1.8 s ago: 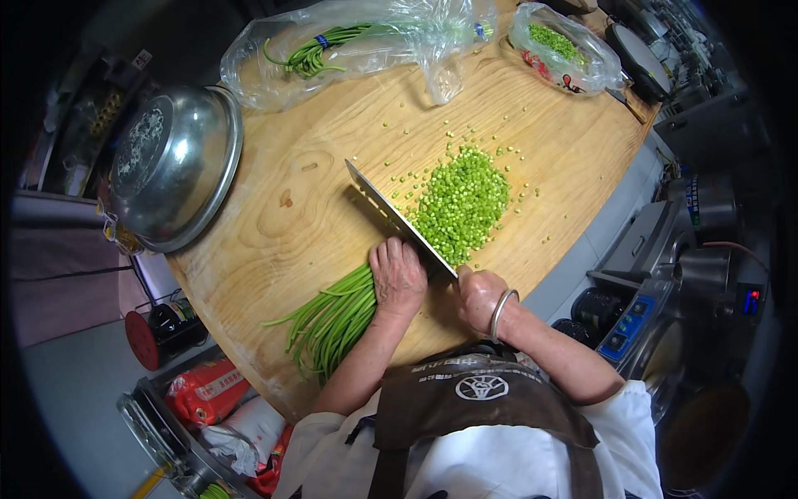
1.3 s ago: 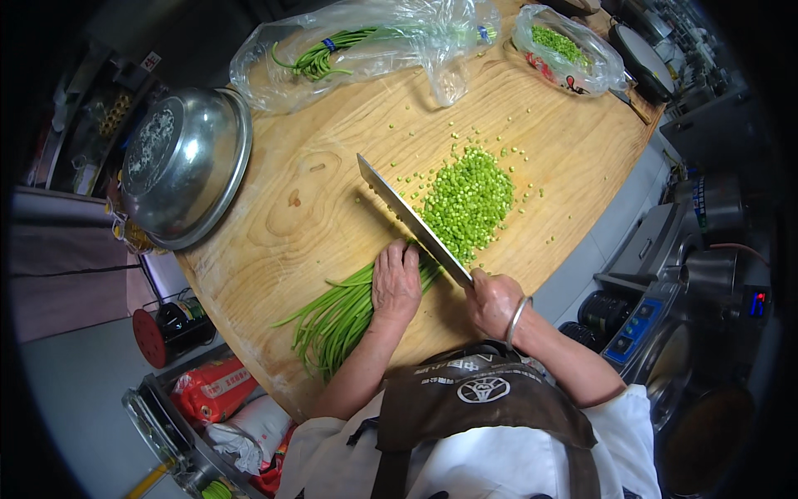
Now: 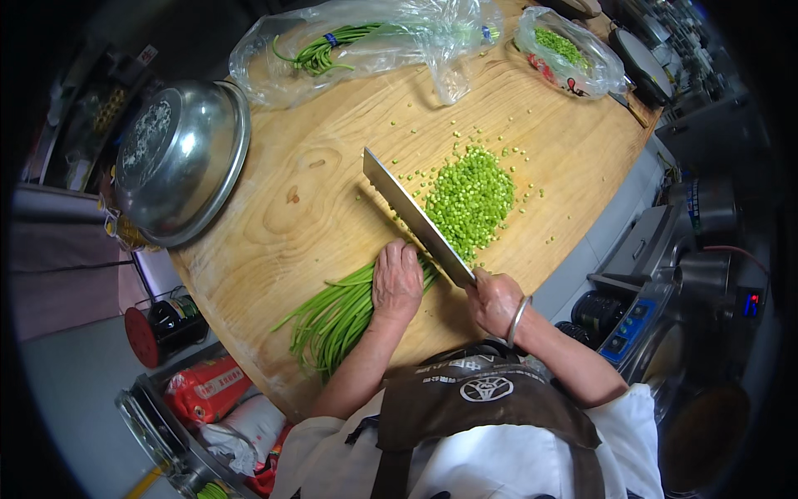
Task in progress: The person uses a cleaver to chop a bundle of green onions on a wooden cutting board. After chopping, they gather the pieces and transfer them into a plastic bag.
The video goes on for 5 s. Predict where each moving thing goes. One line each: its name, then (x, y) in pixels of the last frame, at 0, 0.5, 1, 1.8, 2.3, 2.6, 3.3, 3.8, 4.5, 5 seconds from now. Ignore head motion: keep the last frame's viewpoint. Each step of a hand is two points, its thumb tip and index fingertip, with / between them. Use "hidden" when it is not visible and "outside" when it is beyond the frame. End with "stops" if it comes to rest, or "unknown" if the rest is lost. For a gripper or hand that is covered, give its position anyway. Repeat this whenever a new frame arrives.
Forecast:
steel cleaver: (418, 221) (408, 222) (404, 233) (413, 245) (411, 230) (407, 240) (401, 239) (405, 246) (395, 240) (384, 233)
bundle of long green stalks: (353, 303) (351, 303) (351, 304) (347, 306) (345, 306) (348, 305) (347, 306) (347, 308) (347, 309) (336, 304)
left hand: (413, 257)/(410, 247) (416, 262)/(411, 256) (411, 264)/(407, 257) (405, 267)/(403, 252) (407, 266)/(405, 253) (406, 268)/(404, 258) (408, 272)/(404, 265) (405, 272)/(401, 264) (403, 268)/(400, 264) (390, 269)/(388, 261)
right hand: (467, 288)/(474, 285) (461, 293)/(467, 288) (464, 306)/(468, 298) (474, 319)/(483, 315) (461, 300)/(468, 296) (465, 312)/(469, 306) (455, 309)/(463, 302) (461, 320)/(469, 313) (455, 315)/(457, 309) (442, 304)/(445, 299)

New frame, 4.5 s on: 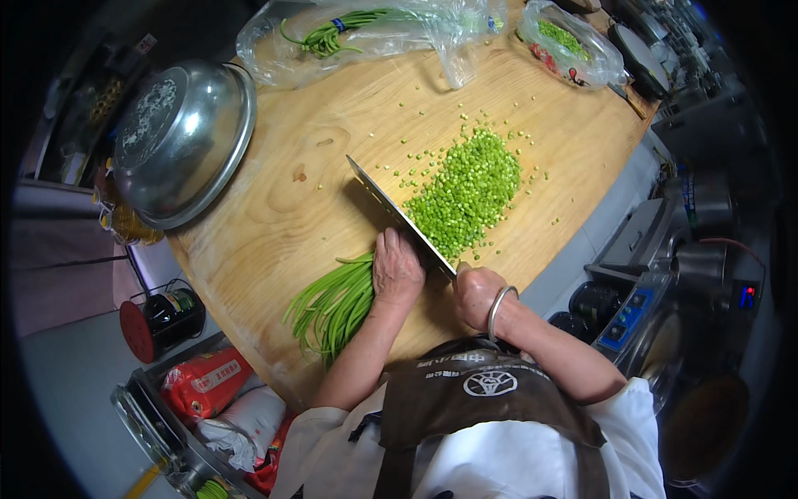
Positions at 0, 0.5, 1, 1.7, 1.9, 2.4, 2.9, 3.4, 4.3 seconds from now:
steel cleaver: (401, 218) (391, 210) (403, 213) (413, 233) (411, 230) (411, 234) (401, 227) (407, 217) (394, 232)
right hand: (464, 293)/(465, 287) (450, 283)/(452, 278) (457, 282)/(462, 275) (475, 309)/(482, 303) (468, 305)/(475, 300) (468, 309)/(477, 308) (459, 303)/(469, 301) (457, 290)/(467, 291) (454, 308)/(457, 301)

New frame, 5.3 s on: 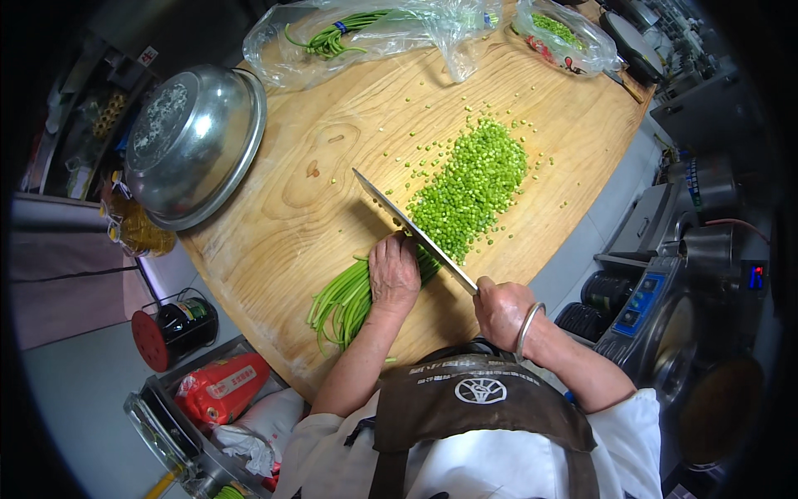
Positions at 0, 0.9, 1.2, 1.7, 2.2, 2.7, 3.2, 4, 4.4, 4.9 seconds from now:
steel cleaver: (415, 231) (407, 226) (408, 223) (409, 219) (402, 220) (398, 230) (390, 217) (406, 208) (414, 201) (425, 200)
bundle of long green stalks: (359, 288) (358, 290) (358, 289) (358, 290) (359, 289) (357, 291) (352, 289) (362, 285) (370, 274) (371, 274)
left hand: (409, 253)/(409, 238) (412, 256)/(409, 247) (412, 253)/(408, 245) (411, 255)/(406, 248) (412, 259)/(406, 252) (408, 256)/(405, 249) (393, 248)/(391, 240) (423, 261)/(402, 229) (425, 242)/(410, 218) (416, 239)/(415, 224)
right hand: (476, 298)/(486, 298) (466, 297)/(472, 291) (469, 296)/(477, 291) (461, 285)/(469, 281) (457, 289)/(463, 283) (461, 305)/(464, 298) (447, 290)/(448, 284) (466, 269)/(468, 267) (471, 268)/(476, 262) (486, 272)/(495, 273)

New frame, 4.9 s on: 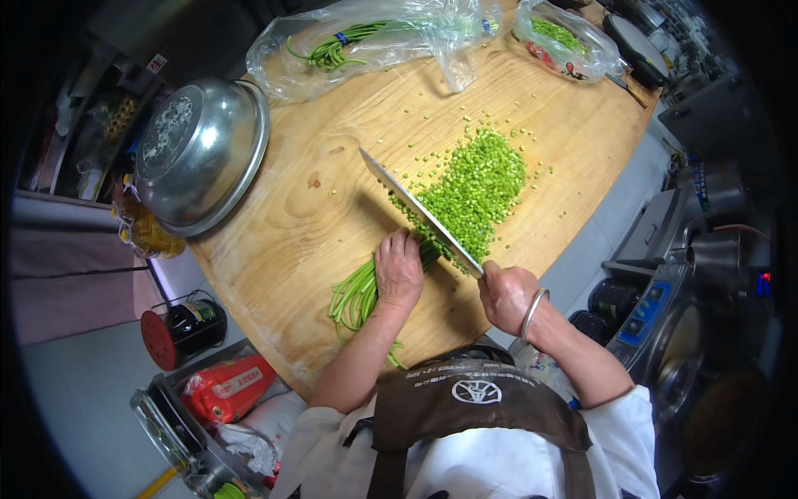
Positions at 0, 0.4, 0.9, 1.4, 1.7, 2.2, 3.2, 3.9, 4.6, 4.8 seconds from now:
steel cleaver: (421, 212) (423, 231) (417, 225) (418, 213) (414, 229) (416, 234) (401, 219) (410, 228) (408, 236) (402, 236)
left hand: (415, 249)/(414, 235) (415, 252)/(416, 236) (414, 251)/(415, 240) (413, 250)/(414, 242) (415, 253)/(413, 244) (414, 251)/(411, 238) (412, 251)/(408, 248) stops
right hand: (480, 284)/(490, 285) (487, 301)/(493, 296) (479, 290)/(490, 292) (474, 284)/(481, 280) (475, 295)/(482, 292) (475, 298)/(485, 296) (460, 284)/(462, 279) (472, 295)/(482, 295) (470, 304)/(476, 300) (461, 299)/(468, 297)

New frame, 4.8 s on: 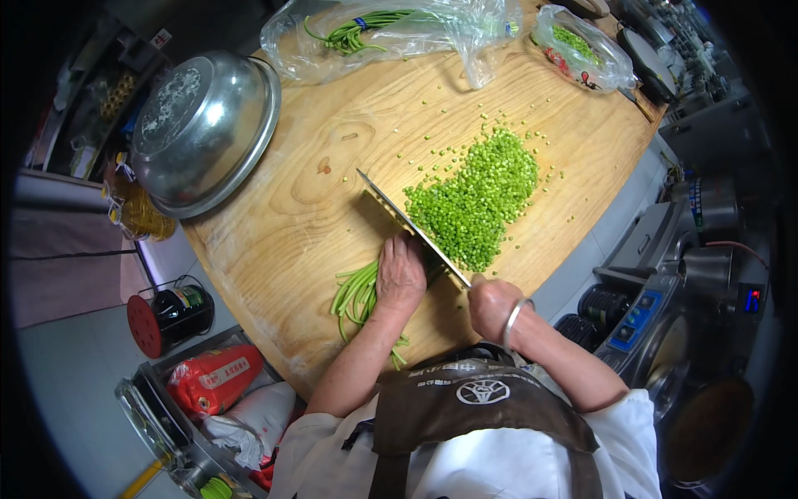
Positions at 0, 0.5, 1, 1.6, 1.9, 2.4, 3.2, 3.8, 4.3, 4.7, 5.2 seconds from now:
steel cleaver: (413, 228) (417, 232) (404, 213) (402, 214) (402, 214) (416, 236) (416, 238) (412, 238) (412, 241) (408, 224) (393, 221)
right hand: (470, 295)/(477, 294) (474, 304)/(480, 299) (460, 284)/(463, 279) (460, 285)/(461, 279) (460, 285)/(462, 280) (476, 310)/(484, 307) (472, 308)/(480, 306) (471, 309)/(477, 305) (471, 311)/(479, 308) (461, 296)/(469, 292) (453, 288)/(454, 286)

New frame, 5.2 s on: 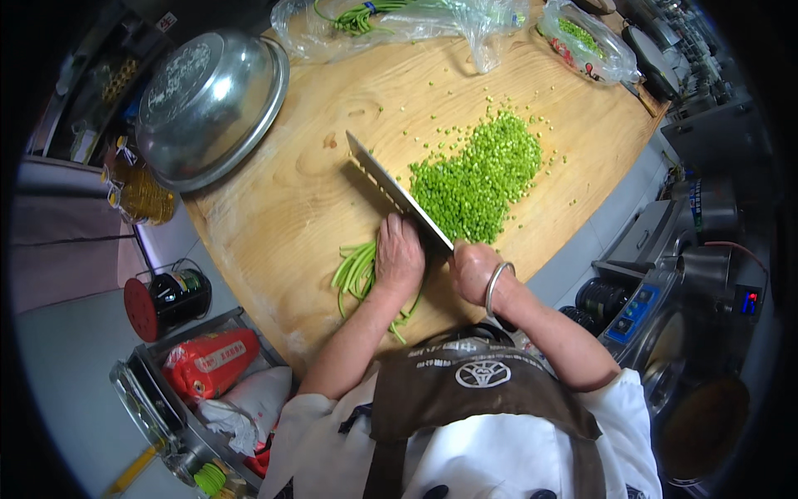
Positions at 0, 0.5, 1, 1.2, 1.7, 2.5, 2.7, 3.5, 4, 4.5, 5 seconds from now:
steel cleaver: (399, 195) (399, 189) (399, 190) (398, 191) (397, 191) (409, 187) (408, 182) (417, 181) (412, 197) (406, 187) (398, 183)
left hand: (412, 234)/(410, 228) (427, 286)/(425, 285) (411, 288)/(413, 275) (387, 273)/(390, 266) (381, 269)/(379, 265) (420, 249)/(399, 212) (420, 234)/(400, 204) (409, 223)/(409, 212) (409, 228)/(409, 210) (408, 225)/(408, 208) (408, 224)/(406, 215)
right hand: (457, 263)/(458, 262) (453, 258)/(456, 254) (453, 257)/(456, 255) (454, 260)/(456, 256) (454, 261)/(457, 258) (462, 254)/(467, 252) (467, 245)/(471, 242) (472, 249)/(478, 248) (484, 267)/(488, 263) (472, 254)/(482, 253) (465, 246)/(469, 244)

